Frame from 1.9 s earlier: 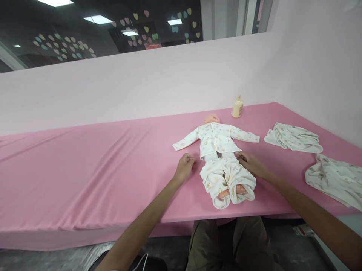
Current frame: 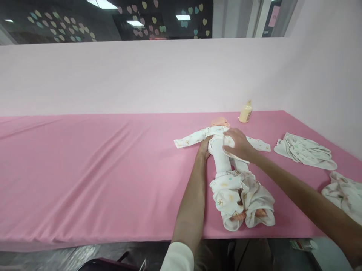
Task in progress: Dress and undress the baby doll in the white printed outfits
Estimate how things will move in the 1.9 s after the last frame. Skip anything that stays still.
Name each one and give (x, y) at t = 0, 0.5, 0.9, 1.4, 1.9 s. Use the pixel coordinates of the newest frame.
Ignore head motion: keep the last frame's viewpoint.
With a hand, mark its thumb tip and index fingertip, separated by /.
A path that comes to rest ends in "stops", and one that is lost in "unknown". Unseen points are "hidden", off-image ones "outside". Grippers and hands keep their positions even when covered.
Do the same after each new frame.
right hand: (225, 145)/(223, 135) (247, 141)/(247, 147) (241, 134)/(241, 139) (219, 172)/(228, 171) (215, 164)/(221, 166)

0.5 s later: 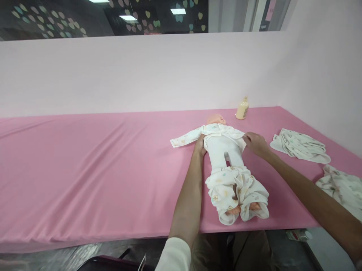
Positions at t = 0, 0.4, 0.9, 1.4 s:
right hand: (243, 138)/(243, 143) (237, 131)/(237, 136) (216, 169)/(224, 168) (211, 162)/(217, 163)

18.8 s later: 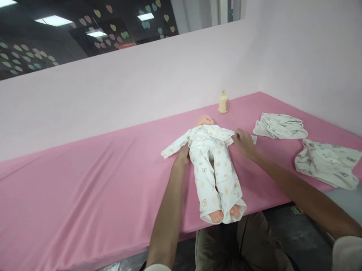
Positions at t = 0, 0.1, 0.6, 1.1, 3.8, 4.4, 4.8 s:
white printed baby shirt: (208, 134) (207, 135) (209, 138) (208, 138) (208, 146) stops
left hand: (192, 140)/(195, 143) (192, 142)/(193, 145) (184, 154)/(186, 156) (191, 148)/(193, 147) (199, 132)/(201, 132) (203, 125)/(204, 128) (200, 126)/(204, 126)
right hand: (235, 137)/(237, 140) (235, 142)/(239, 145) (237, 147)/(238, 148) (227, 142)/(223, 143) unknown

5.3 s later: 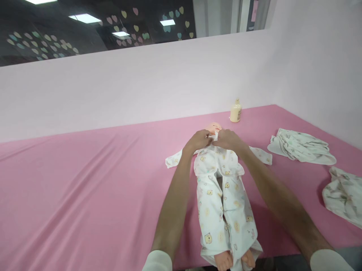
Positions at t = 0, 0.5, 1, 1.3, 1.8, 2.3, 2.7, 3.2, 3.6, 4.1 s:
left hand: (210, 140)/(207, 142) (210, 143)/(212, 145) (212, 145)/(215, 146) (213, 141)/(214, 145) (205, 142)/(204, 143) (206, 143)/(202, 144) (215, 150)/(214, 152) (211, 149)/(213, 153) (209, 150)/(209, 150) (210, 146)/(208, 148)
right hand: (215, 144)/(218, 144) (215, 143)/(214, 142) (216, 141)/(218, 143) (220, 139)/(222, 142) (225, 137)/(228, 138) (222, 150)/(220, 150) (222, 148)/(226, 147) (222, 150)/(224, 151) (222, 149)/(222, 151) (223, 145)/(225, 146)

